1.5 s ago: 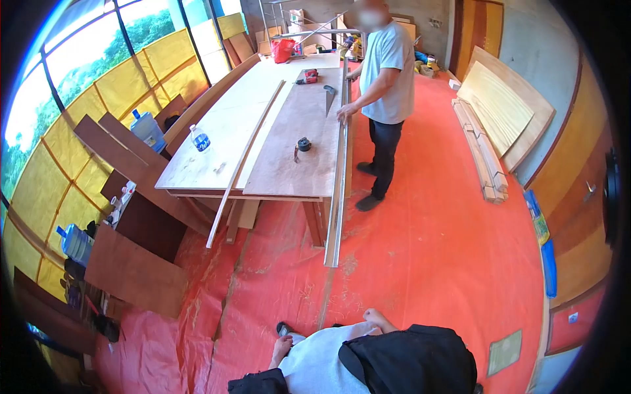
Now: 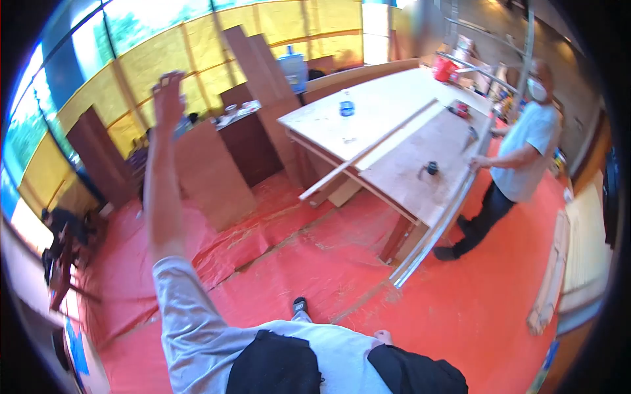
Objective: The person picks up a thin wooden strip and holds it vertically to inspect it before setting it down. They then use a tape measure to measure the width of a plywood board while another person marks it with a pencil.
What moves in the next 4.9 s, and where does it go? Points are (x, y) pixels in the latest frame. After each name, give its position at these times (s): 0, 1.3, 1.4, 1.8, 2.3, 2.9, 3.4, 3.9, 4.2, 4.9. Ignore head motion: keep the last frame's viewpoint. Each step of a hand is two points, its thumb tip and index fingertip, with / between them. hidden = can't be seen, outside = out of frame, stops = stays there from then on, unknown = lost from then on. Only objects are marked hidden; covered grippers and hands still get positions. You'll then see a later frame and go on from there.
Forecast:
left hand: (179, 96)/(182, 75) (302, 311)/(300, 310) (304, 315)/(302, 314) (304, 320)/(301, 317) (303, 328)/(297, 326) (304, 327)/(300, 325) (303, 326)/(301, 325) (304, 326)/(301, 324) (304, 326)/(302, 324) (311, 311)/(308, 311)
right hand: (373, 333)/(374, 334) (377, 339)/(375, 340) (376, 340)/(374, 341) (374, 343)/(372, 345) (371, 343)/(370, 344) (371, 344)/(371, 344) (372, 345)/(372, 345) (373, 345)/(372, 346) (373, 345)/(372, 346) (379, 347)/(376, 350)

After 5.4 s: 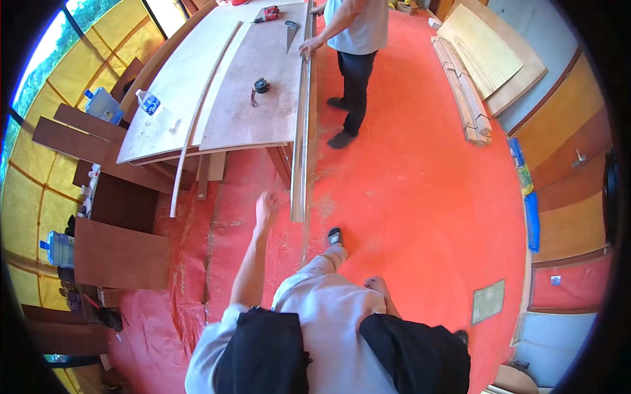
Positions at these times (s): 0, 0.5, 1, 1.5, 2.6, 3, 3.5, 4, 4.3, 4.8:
left hand: (278, 199)/(275, 194) (298, 135)/(292, 131) stops
right hand: (367, 281)/(365, 285) (392, 270)/(389, 272) (400, 227)/(399, 230) (404, 220)/(403, 221) (399, 180)/(397, 183) (392, 181)/(392, 185) (386, 184)/(386, 188) stops

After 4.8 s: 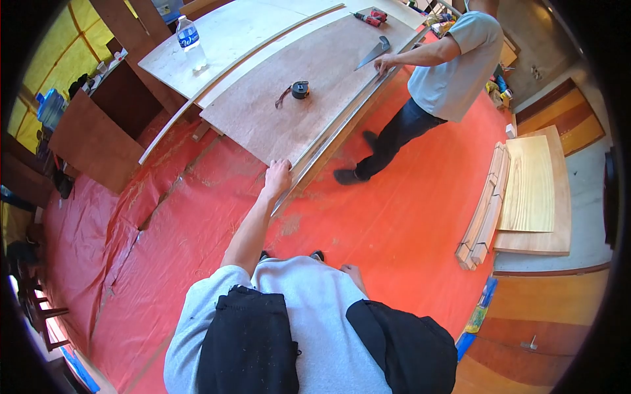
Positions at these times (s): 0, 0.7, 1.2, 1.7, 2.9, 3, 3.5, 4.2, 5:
left hand: (290, 173)/(289, 168) (289, 172)/(288, 167) (291, 175)/(289, 168) (291, 175)/(276, 155) stops
right hand: (341, 267)/(340, 270) (337, 267)/(335, 267) (315, 251)/(315, 252) (329, 256)/(329, 257) (335, 269)/(335, 268) stops

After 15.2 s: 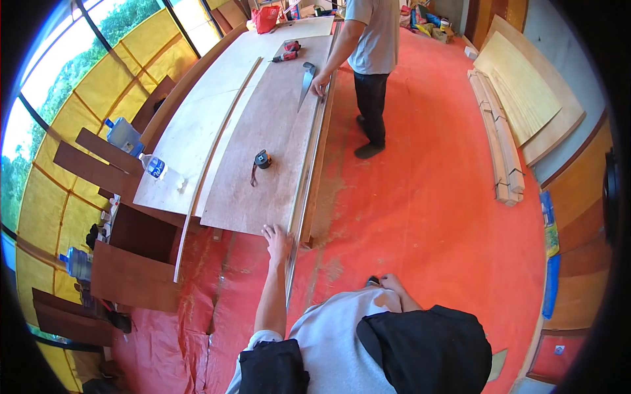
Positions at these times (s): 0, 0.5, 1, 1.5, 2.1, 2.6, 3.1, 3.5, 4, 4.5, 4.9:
long aluminum straightedge: (312, 153) (312, 153) (312, 153) (275, 133) (227, 129) (200, 153) stops
black and orange tape measure: (262, 160) (262, 160) (262, 160) (262, 160) (262, 160) (262, 160) (262, 160) (262, 160) (262, 159) (253, 195) (242, 229)
left hand: (292, 235)/(273, 225) (298, 274)/(279, 263) (307, 274)/(291, 266) (268, 231)/(250, 224) (210, 206)/(199, 197) (288, 327)/(275, 321) (266, 318)/(253, 312) (262, 323)/(263, 324) (263, 331)/(261, 329) (241, 256)/(239, 252) (240, 225)/(240, 221)
right hand: (380, 280)/(380, 281) (375, 237)/(348, 219) (459, 349)/(397, 372) outside outside outside/(137, 389) outside/(152, 379) (251, 285)/(251, 285) (263, 165)/(275, 158) (247, 202)/(254, 182) (244, 231)/(242, 222)

